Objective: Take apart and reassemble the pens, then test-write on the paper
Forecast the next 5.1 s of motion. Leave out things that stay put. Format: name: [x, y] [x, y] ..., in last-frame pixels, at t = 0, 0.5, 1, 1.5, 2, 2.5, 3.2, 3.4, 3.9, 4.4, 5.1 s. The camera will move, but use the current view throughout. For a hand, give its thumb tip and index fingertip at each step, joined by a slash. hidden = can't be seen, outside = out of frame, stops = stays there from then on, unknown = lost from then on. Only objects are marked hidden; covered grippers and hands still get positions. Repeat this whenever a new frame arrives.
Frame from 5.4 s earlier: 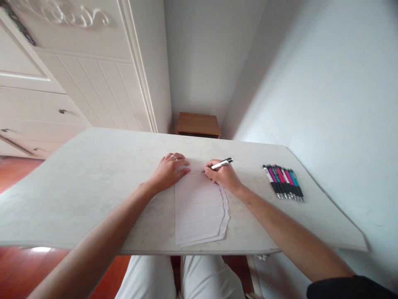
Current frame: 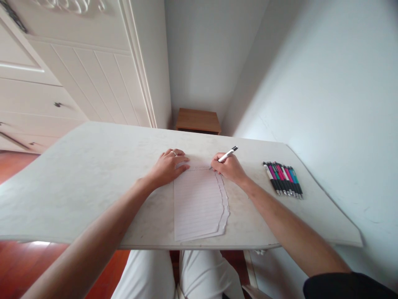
white pen with black grip: [225, 157] [225, 156] [234, 148] [238, 150] [231, 145] [223, 152] [252, 165] [253, 169] [257, 168] [257, 168] [262, 169]
right hand: [213, 164]/[213, 168] [214, 161]/[215, 165] [224, 148]/[221, 143] [245, 135]/[228, 155] [237, 136]/[222, 145] [220, 154]/[218, 152] [248, 161]/[248, 157] [252, 166]/[256, 161] [257, 166]/[260, 163] [248, 187]/[246, 179] [268, 188]/[264, 185]

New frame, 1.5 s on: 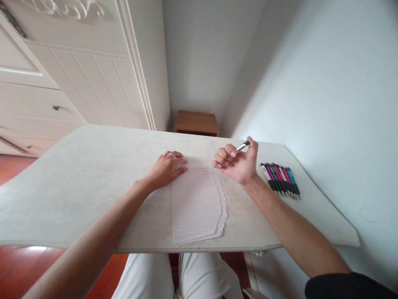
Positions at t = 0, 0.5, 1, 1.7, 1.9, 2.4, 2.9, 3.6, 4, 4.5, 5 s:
white pen with black grip: [236, 151] [228, 147] [221, 154] [250, 166] [252, 170] [255, 169] [255, 169] [260, 170] [262, 171] [264, 172] [269, 178]
right hand: [242, 136]/[226, 157] [234, 138]/[219, 147] [218, 156]/[217, 154] [246, 162]/[246, 159] [250, 168]/[253, 162] [255, 167]/[258, 165] [246, 189]/[244, 181] [266, 189]/[262, 186] [267, 182]/[262, 182] [269, 180]/[266, 180] [274, 188]/[274, 191]

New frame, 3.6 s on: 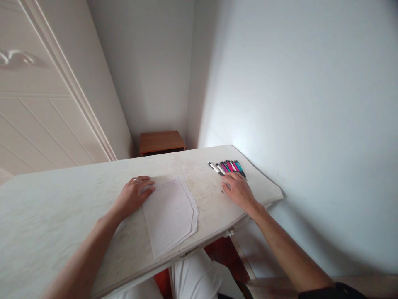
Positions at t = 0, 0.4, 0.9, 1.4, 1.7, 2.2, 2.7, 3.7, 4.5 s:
white pen with black grip: [216, 169] [219, 169] [221, 170] [225, 173] [223, 177] stops
left hand: [155, 186]/[155, 184] [155, 186]/[154, 184] [155, 186]/[155, 184] [154, 187]/[154, 184] [153, 187]/[154, 184] [148, 195]/[149, 193] [195, 294]/outside [187, 283]/[185, 289] [185, 284]/[184, 289]
right hand: [224, 183]/[221, 181] [224, 177]/[222, 178] [225, 175]/[224, 176] [230, 179]/[231, 182] [234, 181]/[237, 176] [252, 193]/[249, 192] [253, 194]/[250, 194] stops

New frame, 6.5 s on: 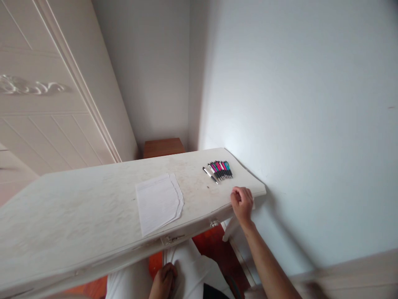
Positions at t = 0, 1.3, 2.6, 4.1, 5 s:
bunch of colorful pens: [220, 170] [218, 171] [220, 171] hidden [187, 160]
left hand: [175, 273]/[174, 278] [173, 278]/[175, 279] [172, 279]/[174, 279] stops
right hand: [236, 192]/[232, 192] [208, 175]/[225, 161] [210, 173]/[221, 167] unknown

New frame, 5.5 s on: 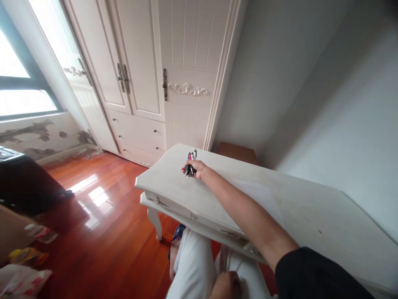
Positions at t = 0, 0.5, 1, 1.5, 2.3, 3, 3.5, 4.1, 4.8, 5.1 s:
bunch of colorful pens: [228, 171] [181, 164] [178, 166] [179, 165] [184, 167] [185, 168] [185, 169] stops
left hand: [238, 288]/[243, 294] [228, 271]/[233, 277] [167, 166]/[167, 163] [174, 162]/[176, 162] [176, 168]/[177, 165] [179, 168]/[178, 165] [181, 169]/[179, 165] [181, 169]/[180, 165] [185, 171]/[185, 164] [185, 170]/[184, 165]

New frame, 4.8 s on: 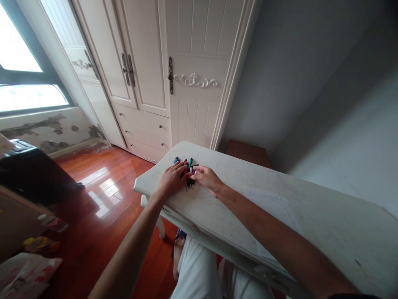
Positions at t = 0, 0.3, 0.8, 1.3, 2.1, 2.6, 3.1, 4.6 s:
left hand: [190, 174]/[190, 165] [189, 172]/[189, 166] [188, 179]/[183, 163] [193, 184]/[184, 161] [189, 178]/[179, 160] [181, 175]/[177, 168] [177, 177]/[176, 172] [189, 188]/[174, 164]
right hand: [191, 177]/[192, 168] [194, 174]/[191, 165] [189, 168]/[189, 162] [185, 161]/[183, 163] [182, 159]/[181, 162] [183, 160]/[181, 163] [184, 160]/[182, 164] [201, 160]/[202, 158]

